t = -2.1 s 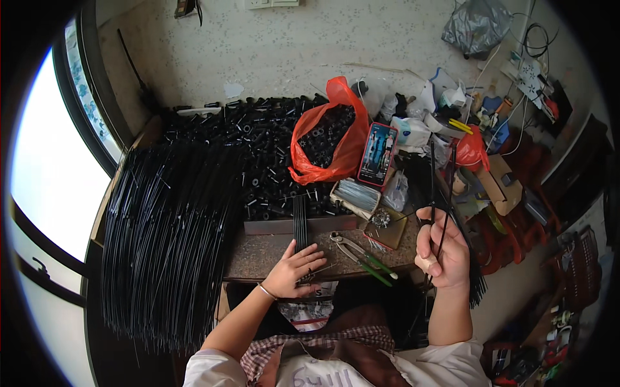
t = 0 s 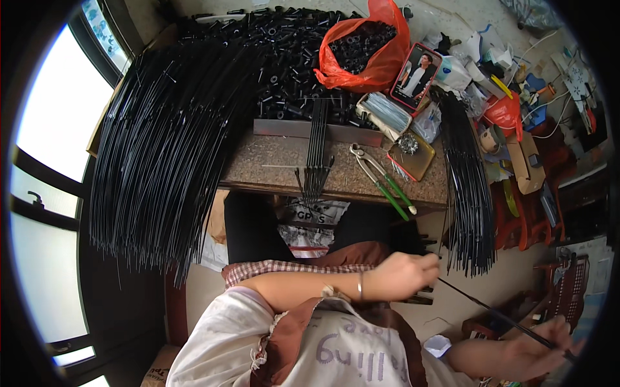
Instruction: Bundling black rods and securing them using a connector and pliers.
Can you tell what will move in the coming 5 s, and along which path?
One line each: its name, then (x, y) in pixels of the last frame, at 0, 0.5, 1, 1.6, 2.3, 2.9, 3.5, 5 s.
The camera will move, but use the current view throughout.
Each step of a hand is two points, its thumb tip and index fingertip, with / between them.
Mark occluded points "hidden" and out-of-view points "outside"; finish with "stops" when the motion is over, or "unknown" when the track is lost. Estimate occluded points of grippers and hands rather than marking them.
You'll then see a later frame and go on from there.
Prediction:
single black rod: hidden hidden (187, 115) (165, 1) (304, 137) hidden hidden hidden
left hand: (426, 288)/(436, 279) (328, 276)/(331, 264) (200, 130)/(202, 126) (175, 38)/(178, 32) (310, 144)/(308, 133) (334, 228)/(345, 204) (332, 223)/(346, 198) (331, 225)/(348, 211)
right hand: (558, 348)/(566, 327) (387, 230)/(388, 229) (355, 206)/(356, 202) (349, 245)/(349, 209) (364, 150)/(355, 144) (330, 190)/(332, 160) (325, 212)/(312, 191) (368, 187)/(351, 160)

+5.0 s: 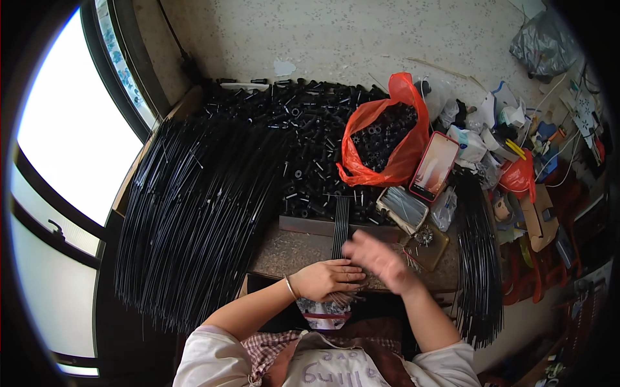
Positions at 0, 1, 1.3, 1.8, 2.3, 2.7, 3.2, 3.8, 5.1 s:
bundle of black rods: (341, 242) (343, 243) (342, 241) (340, 239) (339, 235) (339, 237) (340, 240) (341, 241) (332, 268)
thin metal wire: hidden hidden hidden hidden (380, 256) (384, 262) (391, 268) (371, 264) hidden
left hand: (350, 306)/(366, 293) (358, 299)/(356, 290) (372, 306)/(383, 288) (369, 299)/(379, 288) (372, 274)/(378, 266) (378, 281)/(384, 272) (391, 291)/(397, 277) (391, 299)/(393, 287) (331, 305)/(349, 283)
right hand: (386, 283)/(372, 253) (364, 292)/(353, 263) (361, 299)/(344, 267) (407, 226)/(410, 225) (403, 275)/(399, 268) (408, 283)/(403, 277) (415, 284)/(409, 278) (390, 296)/(390, 272) (367, 227)/(368, 219)

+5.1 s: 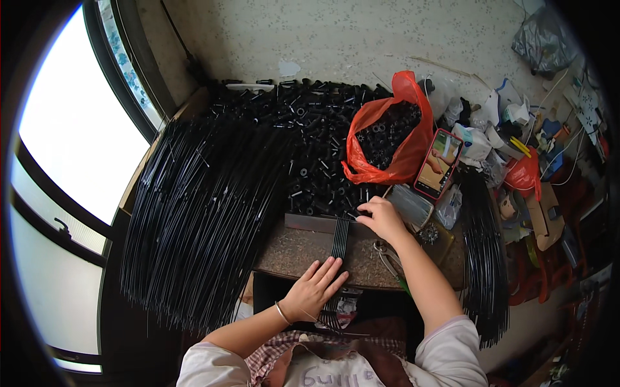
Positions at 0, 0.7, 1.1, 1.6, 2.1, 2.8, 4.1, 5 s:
bundle of black rods: (336, 266) (334, 288) (335, 287) (335, 286) (334, 285) (334, 285) (334, 286) (344, 272)
right hand: (370, 224)/(371, 216) (382, 238)/(379, 236) (379, 234)/(375, 235) (389, 238)/(385, 236) (391, 239)/(387, 236) (392, 241)/(387, 238) (383, 238)/(375, 236) (373, 258)/(358, 268)

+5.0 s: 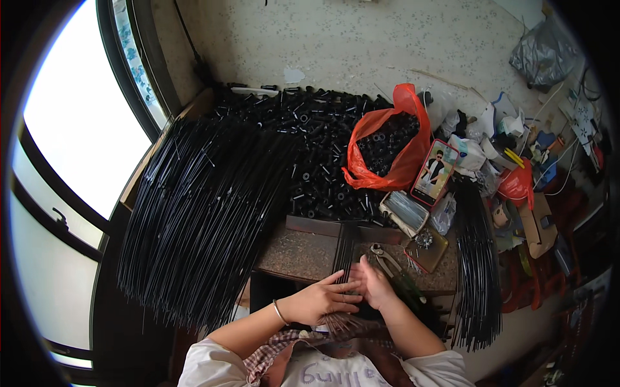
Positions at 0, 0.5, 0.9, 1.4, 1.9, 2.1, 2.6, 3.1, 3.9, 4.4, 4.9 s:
bundle of black rods: (342, 276) (349, 262) (344, 248) (340, 248) (338, 270) (336, 274) (333, 297) (335, 295) (340, 268) (351, 309) (329, 261)
thin metal wire: hidden hidden hidden hidden hidden (405, 209) (354, 233) (349, 230) hidden hidden hidden
left hand: (349, 327)/(361, 316) (350, 315)/(372, 307) (351, 310)/(365, 302) (347, 295)/(357, 258) (343, 328)/(352, 284) (340, 327)/(351, 288) (330, 319)/(349, 295) (330, 321)/(351, 295) (349, 330)/(353, 288) (354, 317)/(358, 284) (326, 238)/(336, 253)
right hand: (371, 263)/(356, 272) (369, 206)/(361, 201) (390, 272)/(348, 251) (342, 317)/(334, 301) (411, 216)/(413, 215) (410, 224)/(412, 224) (373, 244)/(369, 242) (365, 240)/(364, 238) (372, 262)/(362, 230) (438, 363)/(416, 358) (347, 303)/(324, 301)

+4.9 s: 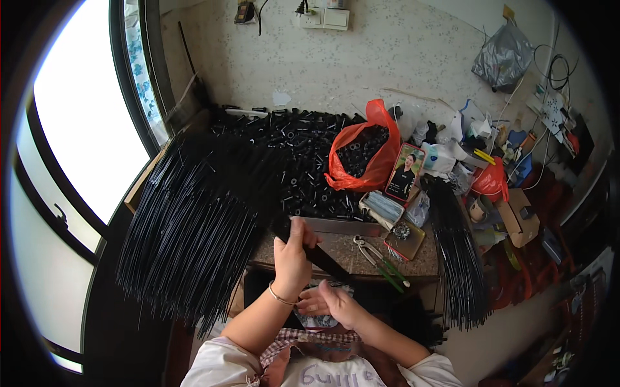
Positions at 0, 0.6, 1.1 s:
bundle of black rods: (312, 252) (373, 254) (333, 317)
left hand: (308, 231)/(317, 244) (350, 292)/(347, 253) (331, 285)/(349, 272)
right hand: (332, 291)/(311, 294) (377, 260)/(361, 255) (347, 289)/(339, 286)

